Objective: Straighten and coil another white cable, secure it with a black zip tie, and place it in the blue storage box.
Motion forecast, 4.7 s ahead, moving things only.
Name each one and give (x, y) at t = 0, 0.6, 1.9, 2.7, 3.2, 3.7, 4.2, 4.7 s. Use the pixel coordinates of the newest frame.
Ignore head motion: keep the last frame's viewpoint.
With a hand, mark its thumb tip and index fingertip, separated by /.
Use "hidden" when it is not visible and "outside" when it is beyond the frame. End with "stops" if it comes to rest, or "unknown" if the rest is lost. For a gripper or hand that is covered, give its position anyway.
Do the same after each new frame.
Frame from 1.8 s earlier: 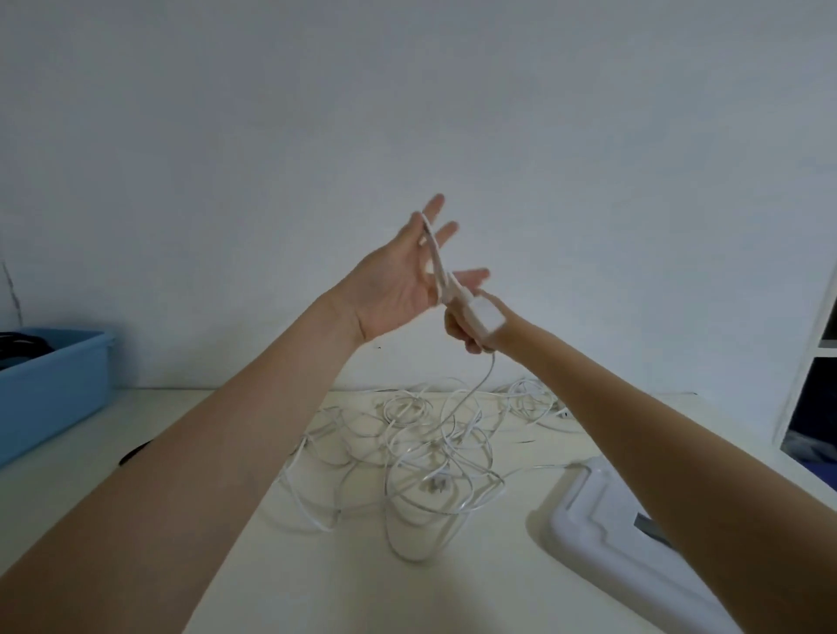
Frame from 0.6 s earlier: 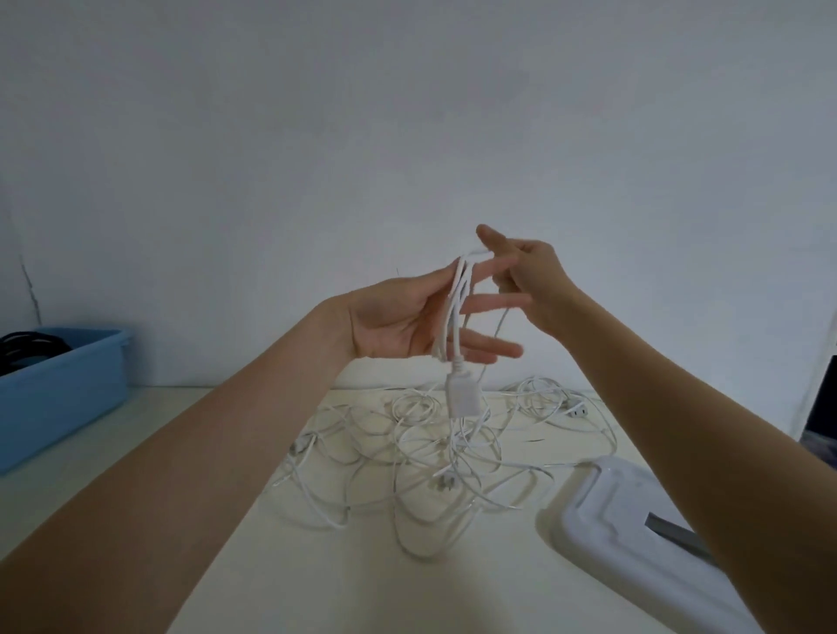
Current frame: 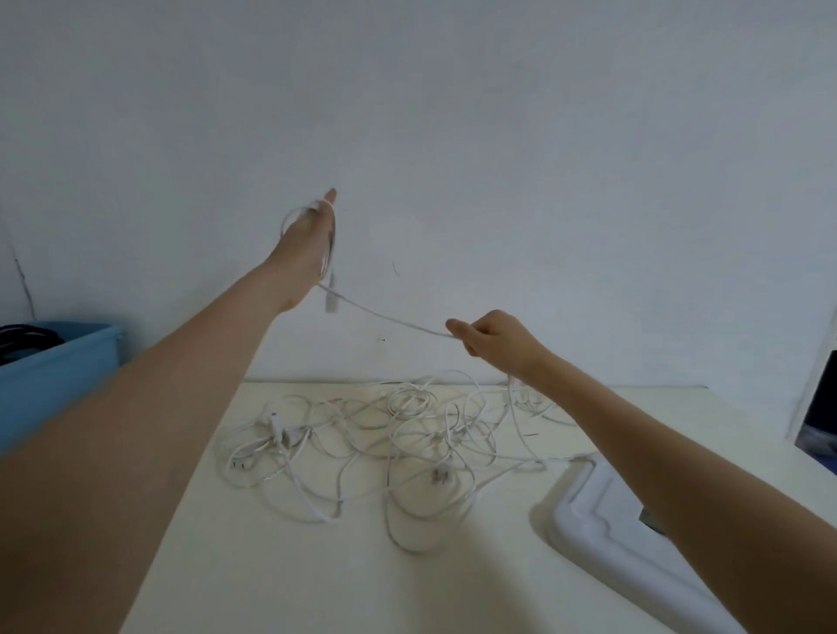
white extension cable: (324, 255) (461, 365) (474, 283) (374, 338) (469, 309) (369, 305) (441, 371) (393, 262)
left hand: (327, 201)/(337, 191) (487, 319)/(542, 340) (490, 191)/(533, 243) (380, 272)/(388, 304) (441, 220)/(522, 287) (381, 237)/(379, 264) (453, 297)/(488, 365) (359, 189)/(418, 224)
right hand: (446, 319)/(486, 349) (484, 254)/(523, 281) (504, 265)/(511, 289) (432, 293)/(490, 297) (468, 314)/(466, 329) (430, 321)/(481, 344) (464, 269)/(502, 288) (410, 325)/(448, 357)

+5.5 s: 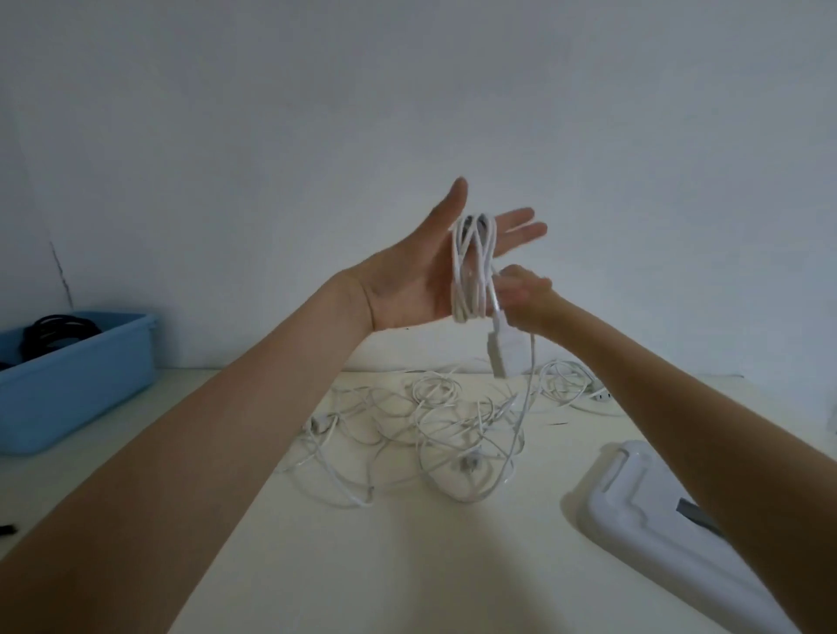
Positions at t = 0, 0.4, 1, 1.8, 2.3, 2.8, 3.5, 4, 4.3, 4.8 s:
white extension cable: (472, 268) (386, 248) (487, 292) (455, 337) (449, 219) (331, 244) (397, 356) (402, 290) (383, 206) (410, 338)
left hand: (485, 195)/(541, 228) (414, 203)/(410, 212) (503, 214)/(569, 258) (494, 258)/(512, 345) (433, 126)/(488, 165) (378, 239)/(347, 221) (437, 317)/(433, 362) (413, 238)/(449, 276) (371, 145)/(425, 160) (410, 262)/(457, 351)
right hand: (471, 302)/(479, 307) (450, 333)/(493, 322) (490, 296)/(492, 300) (490, 255)/(507, 265) (485, 336)/(508, 336) (506, 302)/(533, 315) (514, 134)/(524, 152) (541, 249)/(543, 278) (494, 331)/(503, 359) (493, 237)/(555, 255)

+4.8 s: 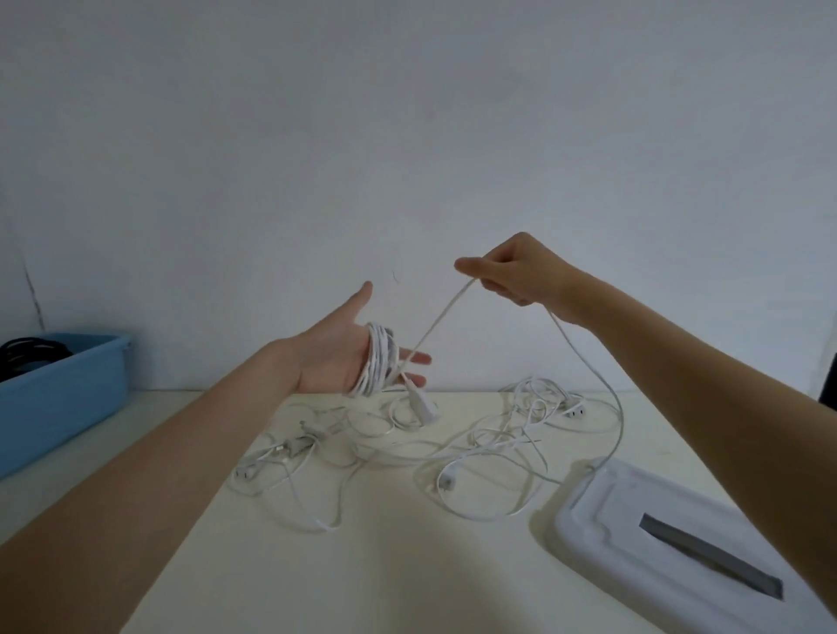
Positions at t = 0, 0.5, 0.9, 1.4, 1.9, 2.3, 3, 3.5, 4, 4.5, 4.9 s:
white extension cable: (377, 359) (459, 303) (390, 269) (453, 345) (379, 319) (452, 297) (444, 357) (432, 318) (387, 281) (418, 256) (359, 317)
left hand: (378, 285)/(425, 371) (441, 198)/(535, 277) (365, 194)/(399, 233) (445, 241)/(524, 338) (389, 252)/(407, 303) (431, 195)/(513, 271) (490, 316)/(500, 338) (486, 273)/(506, 317) (424, 227)/(429, 281) (449, 215)/(484, 212) (406, 286)/(381, 336)
right hand: (455, 262)/(512, 279) (467, 308)/(481, 319) (405, 345)/(453, 389) (481, 254)/(507, 287) (422, 316)/(460, 352) (467, 266)/(470, 291) (439, 234)/(480, 275) (464, 228)/(493, 276) (417, 309)/(435, 314) (436, 313)/(443, 325) (428, 337)/(461, 346)

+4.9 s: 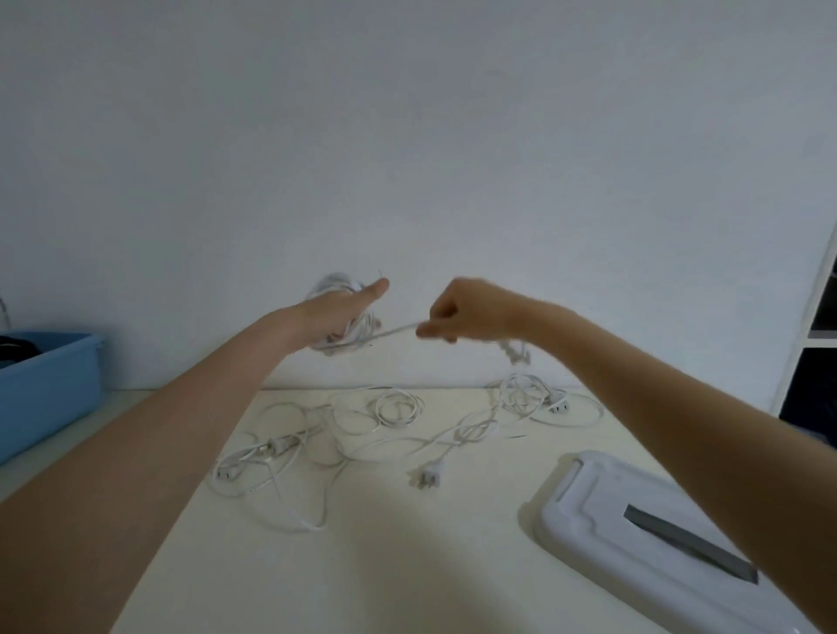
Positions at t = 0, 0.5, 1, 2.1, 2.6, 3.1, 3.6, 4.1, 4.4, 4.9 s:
white extension cable: (345, 314) (414, 315) (374, 313) (220, 321) (199, 350) (129, 464) (82, 503) (89, 505) (72, 493) (58, 451)
left hand: (393, 283)/(367, 334) (429, 288)/(453, 312) (380, 272)/(376, 294) (205, 300)/(212, 314) (207, 332)/(205, 345) (175, 416)/(183, 415) (146, 425)/(93, 466) (155, 442)/(114, 465) (115, 433)/(91, 455) (72, 391)/(73, 416)
right hand: (415, 334)/(448, 343) (413, 296)/(397, 300) (377, 273)/(365, 311) (212, 340)/(200, 340) (210, 336)/(209, 336) (113, 362)/(147, 407) (68, 354)/(109, 401) (53, 385)/(108, 420) (64, 402)/(81, 373) (81, 372)/(100, 393)

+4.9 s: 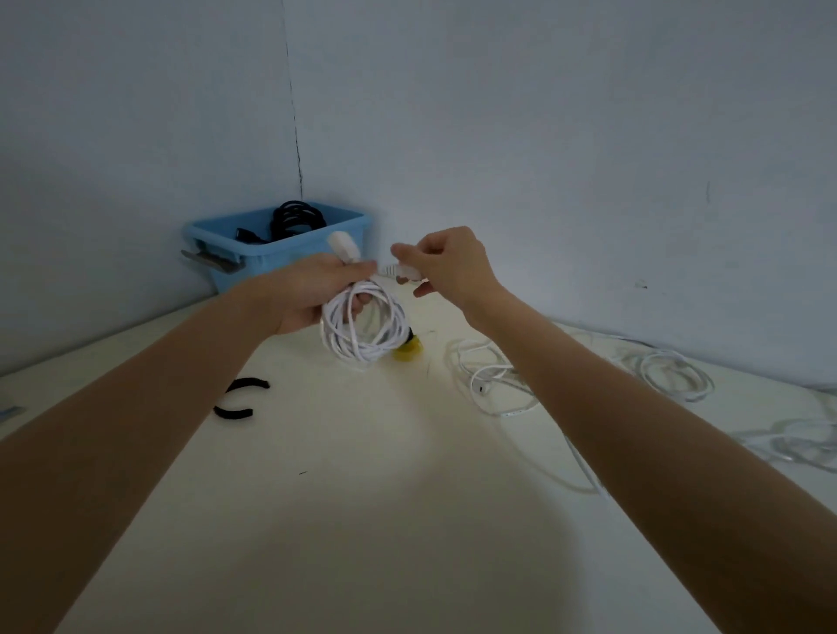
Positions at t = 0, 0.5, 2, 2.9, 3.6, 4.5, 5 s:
white extension cable: (365, 320) (353, 306) (429, 347) (501, 335) (508, 365) (522, 352) (572, 259)
black cable tie strap: (409, 336) (409, 336) (446, 243) (531, 248) (551, 290) (571, 303) (645, 237)
left hand: (380, 266)/(380, 291) (358, 252)/(364, 274) (442, 288)/(451, 305) (506, 268)/(516, 281) (546, 290)/(544, 332) (535, 318)/(535, 299) (559, 206)/(593, 228)
right hand: (390, 248)/(400, 274) (389, 232)/(385, 258) (439, 255)/(430, 276) (502, 299)/(477, 284) (536, 285)/(518, 290) (546, 298)/(536, 299) (614, 234)/(604, 227)

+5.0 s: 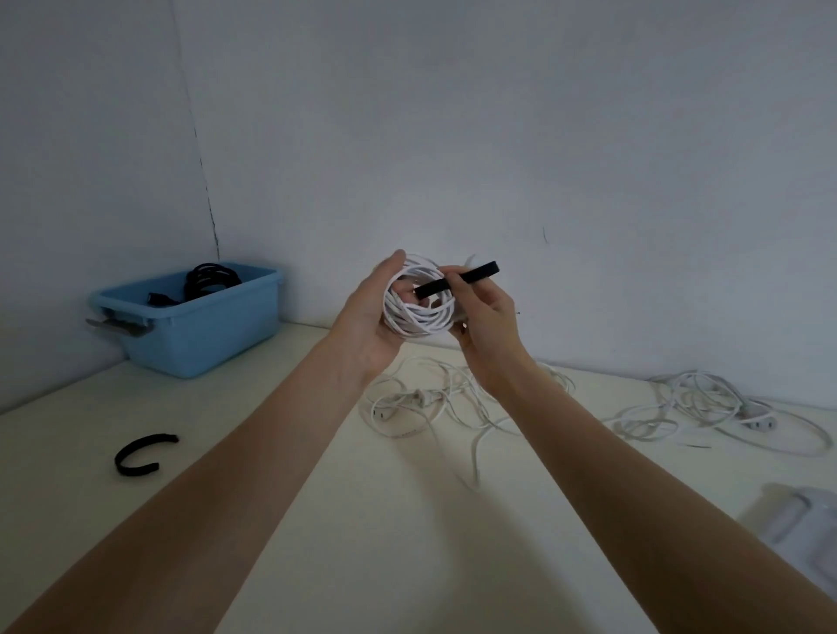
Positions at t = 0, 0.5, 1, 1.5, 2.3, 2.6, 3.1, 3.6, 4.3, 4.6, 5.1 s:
white extension cable: (420, 298) (422, 315) (423, 345) (429, 365) (425, 346) (427, 349) (435, 366) (443, 342) (443, 342) (428, 319) (427, 325)
black cable tie strap: (456, 278) (446, 284) (439, 285) (437, 292) (442, 279) (453, 290) (450, 304) (458, 296) (447, 318) (424, 301) (418, 290)
left hand: (404, 259)/(432, 274) (408, 256)/(454, 286) (433, 337)/(431, 323) (451, 341)/(452, 342) (438, 316)/(442, 312) (446, 317)/(445, 312) (445, 347)/(452, 332) (456, 317)/(459, 292) (456, 304)/(461, 302) (428, 282)/(432, 293) (424, 293)/(427, 292)
right hand: (448, 277)/(437, 273) (436, 286)/(421, 281) (431, 295)/(410, 303) (422, 317)/(418, 331) (430, 285)/(422, 294) (439, 297)/(440, 307) (431, 310)/(433, 316) (451, 303)/(431, 307) (472, 309)/(460, 308) (438, 295)/(436, 266) (414, 305)/(422, 296)

